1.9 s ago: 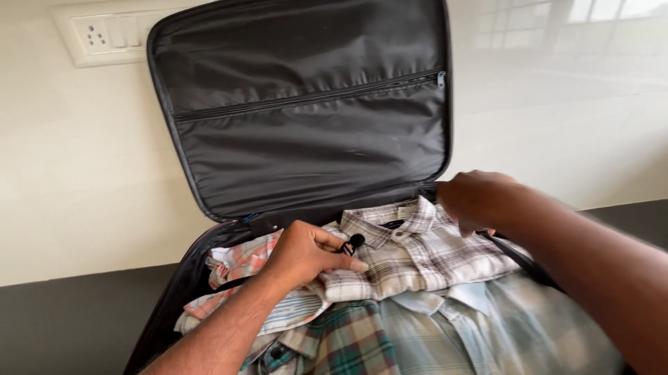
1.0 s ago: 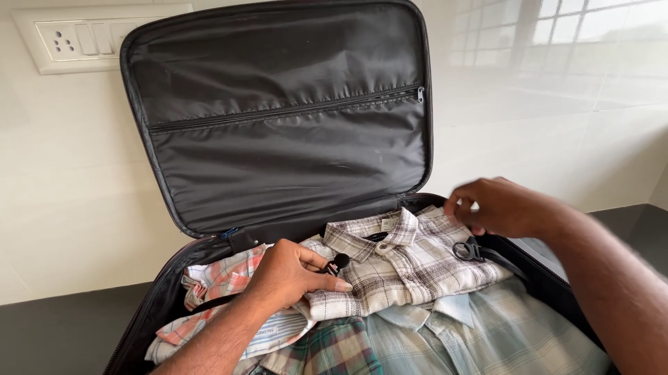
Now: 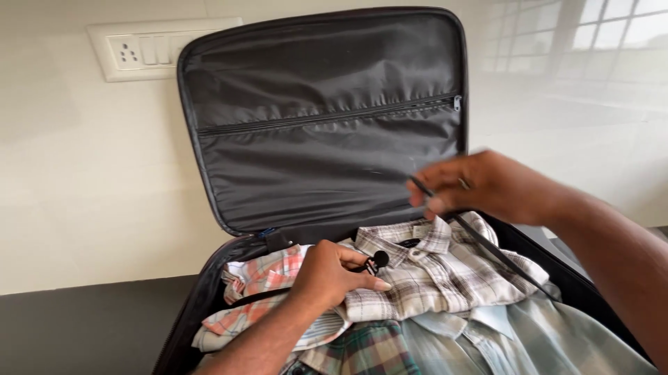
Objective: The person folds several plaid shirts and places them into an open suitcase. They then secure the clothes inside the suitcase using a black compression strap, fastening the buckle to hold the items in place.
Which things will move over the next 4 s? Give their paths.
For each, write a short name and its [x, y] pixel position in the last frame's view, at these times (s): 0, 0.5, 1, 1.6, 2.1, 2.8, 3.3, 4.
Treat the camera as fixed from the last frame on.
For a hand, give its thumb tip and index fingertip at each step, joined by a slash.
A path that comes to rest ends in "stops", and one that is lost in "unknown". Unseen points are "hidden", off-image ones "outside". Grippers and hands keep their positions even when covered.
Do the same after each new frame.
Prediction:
black strap with round disc buckle: [376, 262] [364, 246] [372, 252] [372, 254] [373, 249] [372, 250] [374, 253] [364, 256]
black strap with ring buckle: [430, 195] [396, 223] [390, 245] [394, 247] [395, 243] [396, 247] [397, 250] [390, 251]
left hand: [382, 289]/[372, 271] [376, 269]/[367, 250] [382, 276]/[371, 253] [384, 278]/[367, 243] [384, 271]/[368, 236] [383, 271]/[376, 238] [384, 273]/[378, 244] [378, 276]/[372, 244]
right hand: [423, 211]/[408, 203] [396, 238]/[384, 210] [390, 258]/[373, 228] [390, 267]/[367, 230] [387, 268]/[366, 229] [388, 267]/[370, 232] [384, 266]/[373, 233] [390, 270]/[370, 235]

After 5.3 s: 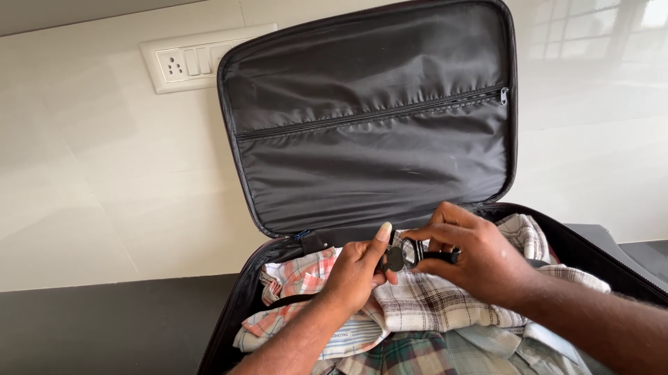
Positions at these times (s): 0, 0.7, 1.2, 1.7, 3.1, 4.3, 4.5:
black strap with round disc buckle: [392, 258] [404, 254] [390, 248] [397, 266] [409, 279] [403, 256] [406, 260]
black strap with ring buckle: [417, 253] [427, 256] [426, 247] [410, 238] [422, 257] stops
left hand: [385, 229]/[392, 271] [393, 231]/[404, 264] [386, 237]/[391, 255] [388, 276]/[389, 267] [400, 290]/[398, 292] [396, 263]/[401, 274] [398, 268]/[405, 276]
right hand: [415, 275]/[400, 234] [412, 270]/[406, 231] [415, 265]/[404, 226] [410, 257]/[405, 231] [416, 273]/[412, 250] [423, 269]/[411, 234] [423, 270]/[412, 241]

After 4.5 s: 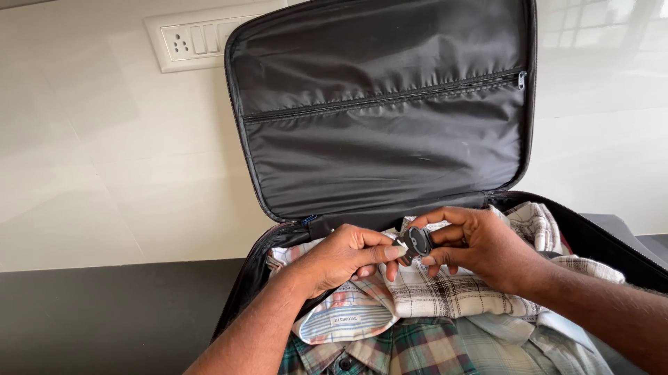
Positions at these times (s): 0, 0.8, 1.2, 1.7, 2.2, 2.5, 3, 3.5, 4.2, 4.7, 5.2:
black strap with round disc buckle: [406, 245] [420, 249] [422, 253] [416, 252] [413, 254] [413, 255] [407, 258] [410, 260] [414, 261] [416, 259] [423, 252]
black strap with ring buckle: [424, 241] [432, 253] [434, 258] [434, 248] [430, 250] [428, 249] [422, 249] [426, 251] [429, 251] [430, 261] [435, 254]
left hand: [398, 252]/[405, 261] [408, 253]/[420, 256] [410, 261]/[421, 261] [418, 274]/[420, 265] [425, 272]/[412, 271] [420, 271]/[411, 266] [412, 278]/[406, 262] [408, 276]/[403, 272] [401, 263]/[410, 267] [405, 265]/[413, 269] [410, 258]/[424, 251]
right hand: [423, 255]/[413, 226] [429, 263]/[411, 241] [433, 266]/[407, 238] [431, 264]/[407, 236] [431, 272]/[406, 242] [426, 275]/[407, 249] [414, 259]/[415, 256] [418, 263]/[422, 260] [427, 258]/[406, 244] [427, 256]/[421, 253] [428, 246]/[423, 248]

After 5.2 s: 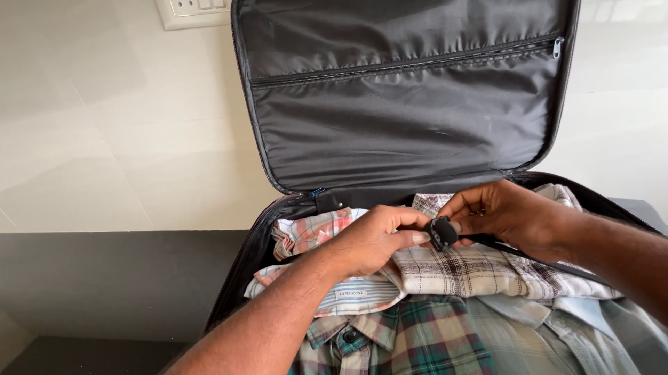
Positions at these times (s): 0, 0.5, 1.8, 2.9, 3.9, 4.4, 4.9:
black strap with round disc buckle: [439, 233] [435, 238] [426, 232] [412, 219] [414, 232] [418, 236] [419, 242]
black strap with ring buckle: [452, 235] [448, 232] [440, 231] [448, 196] [426, 230] [432, 240] [432, 245]
left hand: [425, 238]/[440, 232] [431, 258]/[432, 252] [404, 234]/[399, 238] [409, 228]/[399, 224] [418, 247]/[406, 240] [422, 249]/[409, 228] [419, 265]/[413, 251]
right hand: [445, 227]/[438, 229] [448, 230]/[443, 229] [457, 242]/[452, 237] [461, 192]/[464, 197] [429, 232]/[439, 230] [432, 226]/[430, 232] [431, 224]/[429, 233]

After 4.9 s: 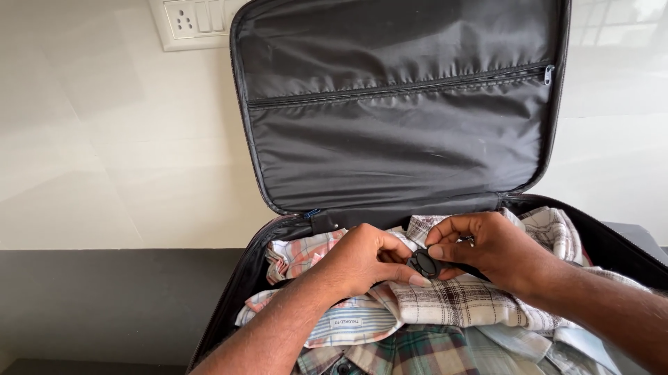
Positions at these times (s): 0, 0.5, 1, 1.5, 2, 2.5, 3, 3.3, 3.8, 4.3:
black strap with round disc buckle: [419, 261] [418, 264] [418, 268] [419, 272] [416, 266] [420, 275] [421, 276] [422, 275] [420, 270] [422, 269]
left hand: [419, 284]/[413, 270] [420, 283]/[414, 277] [422, 288]/[413, 277] [422, 296]/[418, 276] [426, 290]/[418, 270] [418, 296]/[416, 276] [423, 296]/[414, 282] [426, 297]/[414, 282] [425, 292]/[414, 282] [424, 291]/[418, 276]
right hand: [430, 244]/[429, 253] [425, 262]/[431, 260] [423, 272]/[423, 267] [423, 275]/[429, 269] [425, 269]/[428, 264] [427, 292]/[429, 280] [425, 283]/[428, 272] [425, 282]/[424, 276] [422, 277]/[421, 267] [427, 278]/[427, 267]

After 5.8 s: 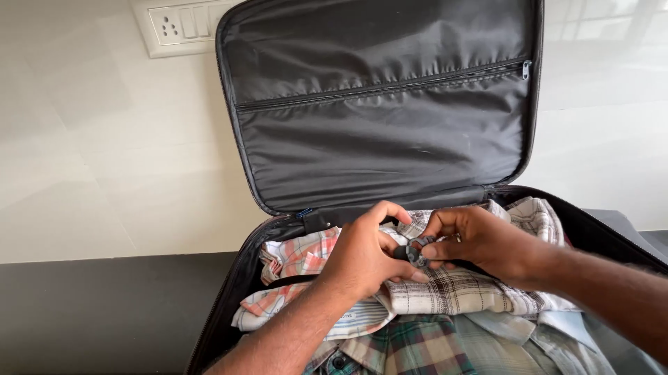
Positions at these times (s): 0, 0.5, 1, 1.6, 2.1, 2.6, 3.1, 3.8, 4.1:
black strap with round disc buckle: [403, 253] [407, 257] [404, 257] [421, 270] [431, 264] [428, 256] [426, 278] [406, 261] [405, 254]
black strap with ring buckle: [420, 249] [422, 253] [420, 247] [434, 265] [439, 275] [434, 268] [443, 268] [597, 269] [587, 261]
left hand: [420, 277]/[406, 226] [426, 281]/[416, 228] [398, 268]/[397, 275] [408, 282]/[413, 287] [417, 278]/[413, 285] [418, 265]/[427, 265] [415, 278]/[417, 285] [397, 267]/[402, 261] [399, 262]/[401, 256]
right hand: [426, 254]/[426, 255] [416, 260]/[427, 257] [416, 254]/[434, 255] [432, 244]/[430, 255] [432, 244]/[426, 259] [429, 237]/[425, 249] [426, 258]/[428, 260] [539, 198]/[526, 202] [599, 279]/[562, 257]

